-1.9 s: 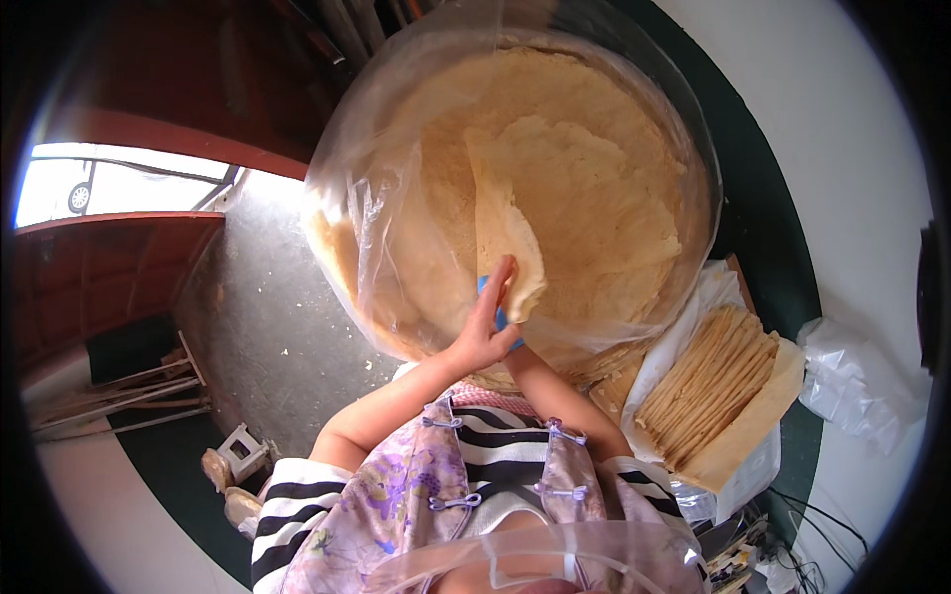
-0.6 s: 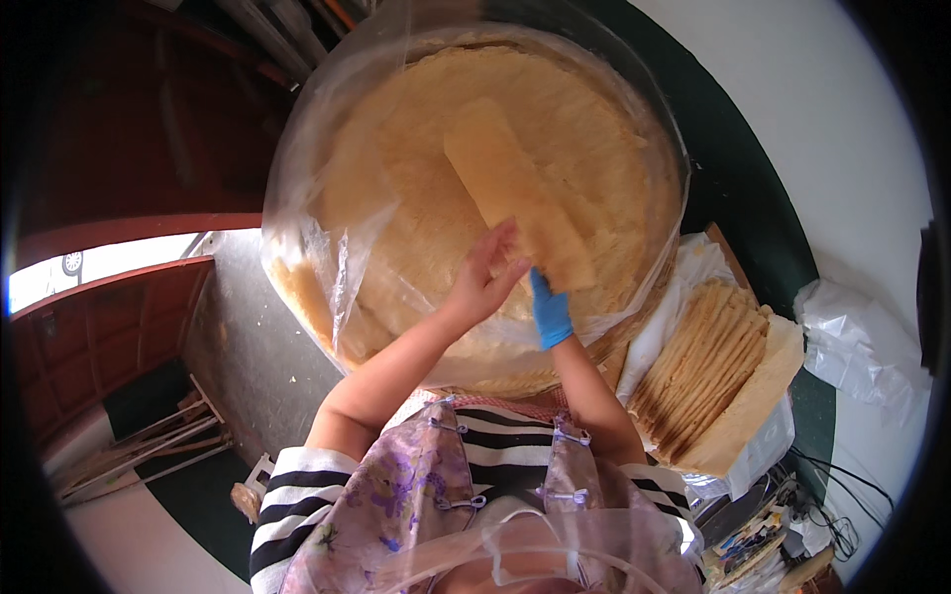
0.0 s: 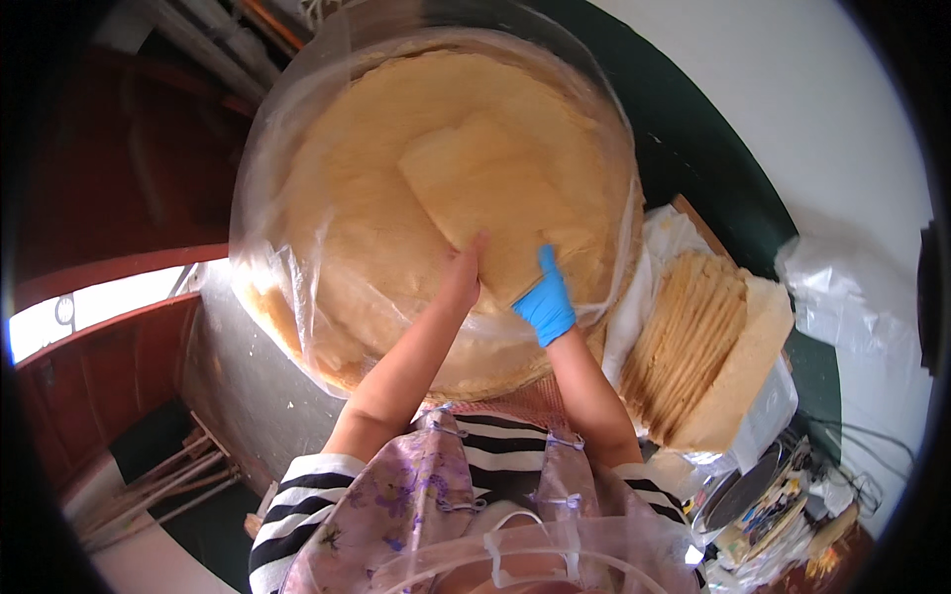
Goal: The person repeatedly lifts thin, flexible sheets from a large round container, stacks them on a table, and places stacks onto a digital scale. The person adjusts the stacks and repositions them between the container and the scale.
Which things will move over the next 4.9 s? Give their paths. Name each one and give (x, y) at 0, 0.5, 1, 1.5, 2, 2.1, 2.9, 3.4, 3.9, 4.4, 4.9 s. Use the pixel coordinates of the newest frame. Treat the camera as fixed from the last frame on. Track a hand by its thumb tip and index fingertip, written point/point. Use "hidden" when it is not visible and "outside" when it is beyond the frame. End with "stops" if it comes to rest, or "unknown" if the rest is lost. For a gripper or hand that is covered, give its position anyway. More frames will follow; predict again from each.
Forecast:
thin tan pancake sheet: (490, 205) (769, 370) (734, 367) (734, 375) stops
thin tan pancake sheet: (379, 208) (379, 208) (379, 208) (379, 208) (433, 211) (434, 213) (437, 206) (432, 216) (435, 204) (432, 212) (436, 216)
left hand: (482, 234)/(471, 220) (720, 415)/(726, 396) (679, 397)/(685, 368) (445, 377)/(440, 369) (416, 360)/(405, 336) (414, 356)/(402, 332) (435, 356)/(438, 320) (435, 341)/(437, 326) (423, 327)/(424, 308) (440, 322)/(439, 311) (437, 355)/(432, 346)
right hand: (545, 245)/(513, 238) (591, 521)/(583, 487) (682, 401)/(738, 380) (470, 316)/(460, 282) (453, 349)/(442, 328) (448, 348)/(443, 336) (466, 355)/(441, 316) (518, 351)/(555, 291) (493, 310)/(493, 296) (494, 313)/(490, 299) (464, 358)/(448, 327)

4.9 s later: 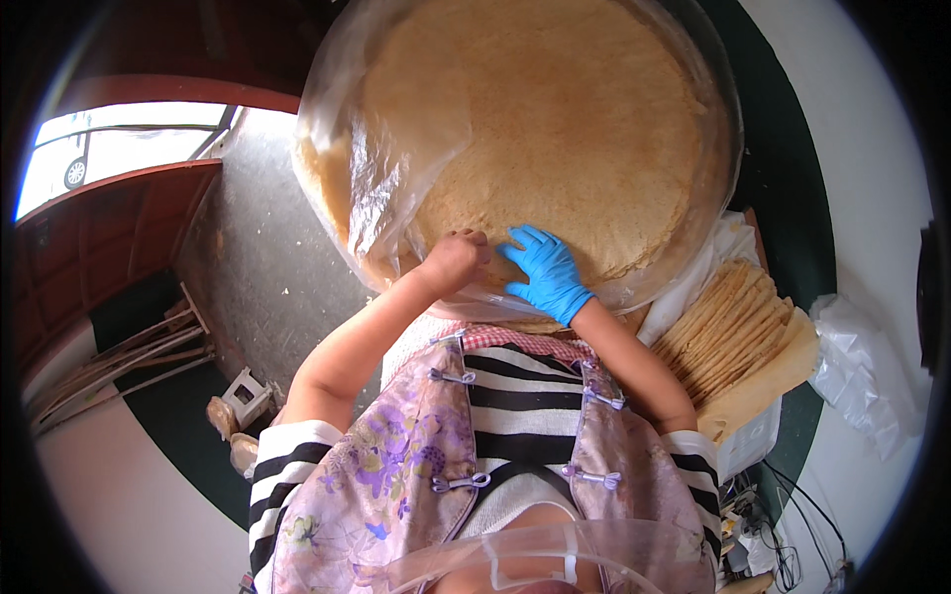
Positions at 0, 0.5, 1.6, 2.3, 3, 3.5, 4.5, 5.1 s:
thin tan pancake sheet: (532, 134) (531, 127) (600, 117) (607, 121) (596, 117) (522, 3) (573, 130) (579, 134)
left hand: (482, 273)/(480, 262) (461, 207)/(449, 175) (544, 80)/(537, 52) (531, 33)/(521, 33) (523, 116)/(532, 79) (288, 4)/outside (491, 189)/(493, 151) (516, 139)/(500, 103)
right hand: (511, 284)/(505, 247) (499, 235)/(506, 233) (670, 200)/(680, 198) (557, 217)/(578, 178) (566, 211)/(598, 179) (692, 216)/(688, 161) (500, 189)/(501, 175) (518, 213)/(540, 170)

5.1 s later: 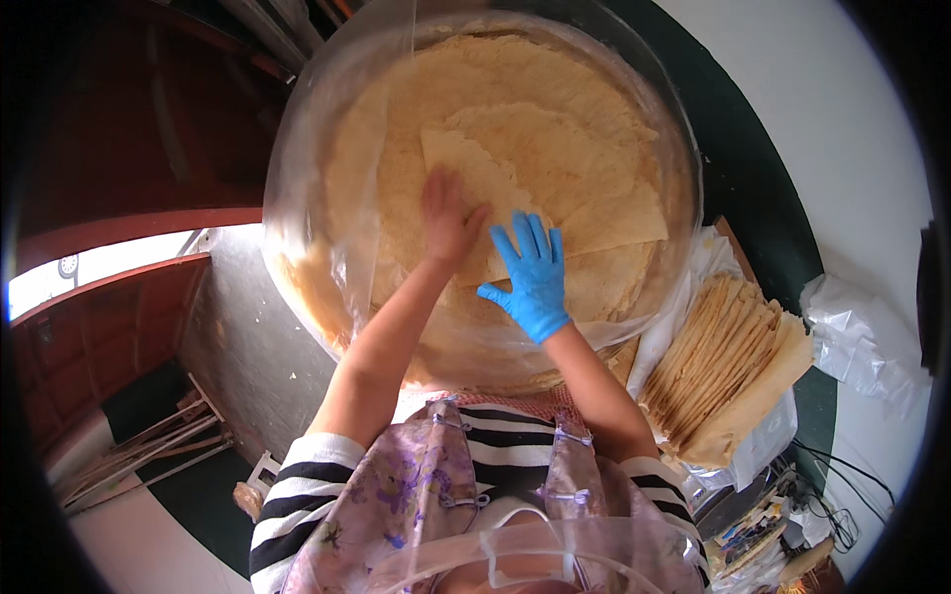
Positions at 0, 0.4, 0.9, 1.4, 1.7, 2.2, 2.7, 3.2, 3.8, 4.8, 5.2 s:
thin tan pancake sheet: (535, 190) (491, 217) (535, 184) (560, 251) (759, 390) (761, 402) stops
thin tan pancake sheet: hidden hidden (493, 181) (493, 181) (493, 181) (493, 181) (493, 181) (504, 188) (495, 183) (543, 154) (555, 151)
left hand: (476, 209)/(452, 177) (495, 270)/(489, 249) (523, 193)/(518, 159) (544, 270)/(545, 252) (721, 421)/(730, 401) (698, 382)/(710, 357) (459, 354)/(450, 347) (458, 355)/(447, 345) (455, 354)/(446, 342) (437, 140)/(401, 129) (465, 111)/(459, 106)
right hand: (490, 285)/(502, 239) (500, 285)/(506, 251) (558, 240)/(544, 236) (587, 313)/(563, 298) (589, 406)/(575, 375) (577, 435)/(563, 417) (498, 315)/(492, 270) (487, 332)/(466, 307) (475, 300)/(476, 296) (637, 178)/(636, 170) (524, 249)/(546, 198)

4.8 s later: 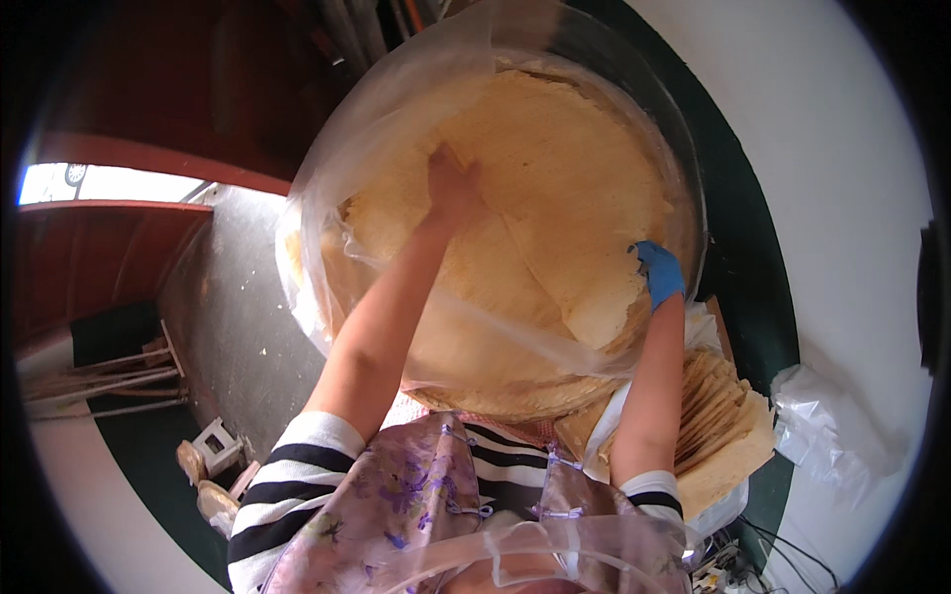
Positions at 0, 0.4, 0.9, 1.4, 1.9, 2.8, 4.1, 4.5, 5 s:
thin tan pancake sheet: (562, 200) (575, 201) (510, 130) (517, 246) (542, 247) (557, 238) (734, 507) (721, 472) (721, 472)
left hand: (470, 165)/(439, 144) (505, 145)/(499, 138) (368, 189)/(365, 158) (410, 323)/(401, 301) (482, 258)/(478, 218) (554, 292)/(547, 251) (691, 507)/(707, 486) (643, 421)/(666, 395) (436, 384)/(432, 379)
right hand: (645, 244)/(645, 237) (525, 287)/(558, 245) (621, 285)/(620, 251) (470, 323)/(479, 277) (484, 298)/(483, 284) (532, 303)/(549, 285) (523, 447)/(523, 424) (560, 460)/(543, 446) (459, 356)/(460, 302)

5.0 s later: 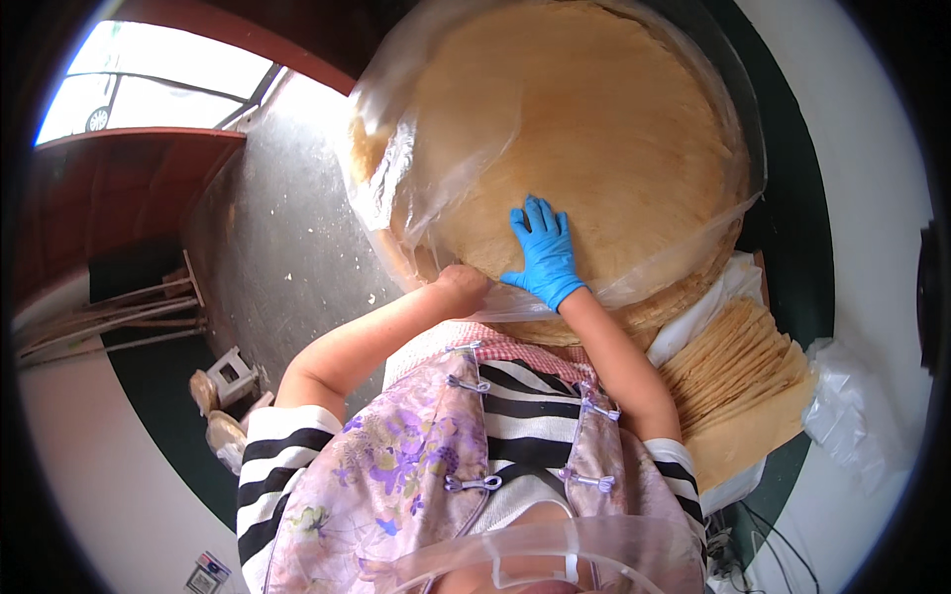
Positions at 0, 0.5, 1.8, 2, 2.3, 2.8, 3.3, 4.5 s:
thin tan pancake sheet: (565, 148) (566, 152) (572, 155) (572, 153) (572, 152) (576, 151) (579, 147) (629, 161)
left hand: (481, 300)/(476, 296) (463, 248)/(452, 247) (470, 227)/(471, 228) (467, 236)/(466, 235) (485, 217)/(476, 211) (494, 223)/(488, 215) (444, 144)/(438, 122) (629, 73)/(623, 60)
right hand: (510, 271)/(518, 213) (507, 270)/(506, 260) (471, 228)/(483, 203) (486, 209)/(494, 218) (499, 197)/(505, 214) (501, 196)/(502, 213) (503, 197)/(516, 193) (652, 216)/(688, 213)

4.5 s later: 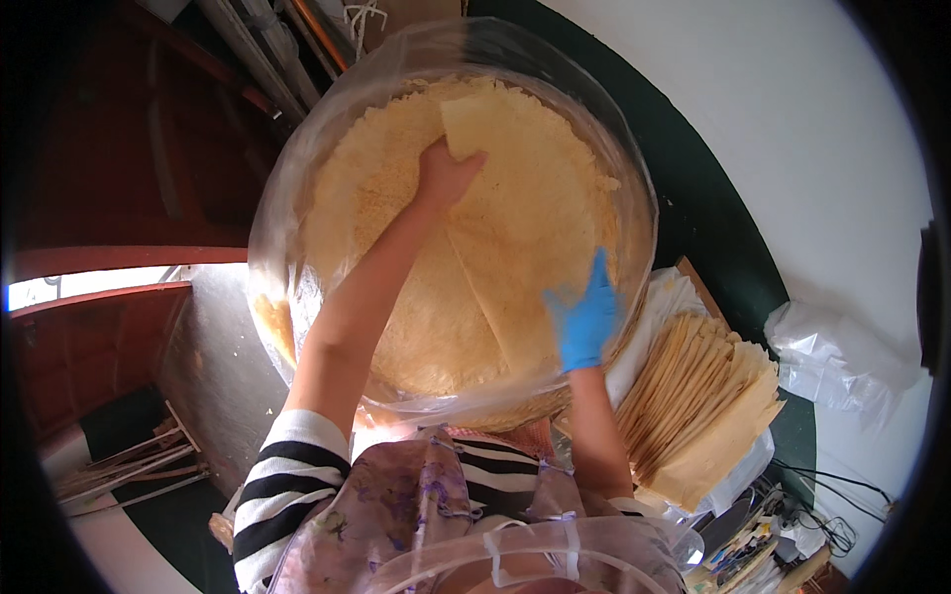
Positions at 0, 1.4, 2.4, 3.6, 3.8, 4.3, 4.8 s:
thin tan pancake sheet: (528, 223) (458, 268) (471, 244) (573, 313) (745, 422) (737, 456) (715, 455)
left hand: (483, 154)/(475, 141) (436, 342)/(427, 322) (426, 265)/(400, 241) (518, 313)/(520, 293) (638, 397)/(650, 365) (694, 452)/(705, 426) (400, 342)/(376, 323)
right hand: (550, 286)/(590, 261) (409, 323)/(415, 292) (457, 326)/(468, 265) (549, 359)/(528, 342) (553, 457)/(535, 442) (536, 462)/(526, 450) (461, 358)/(460, 315)

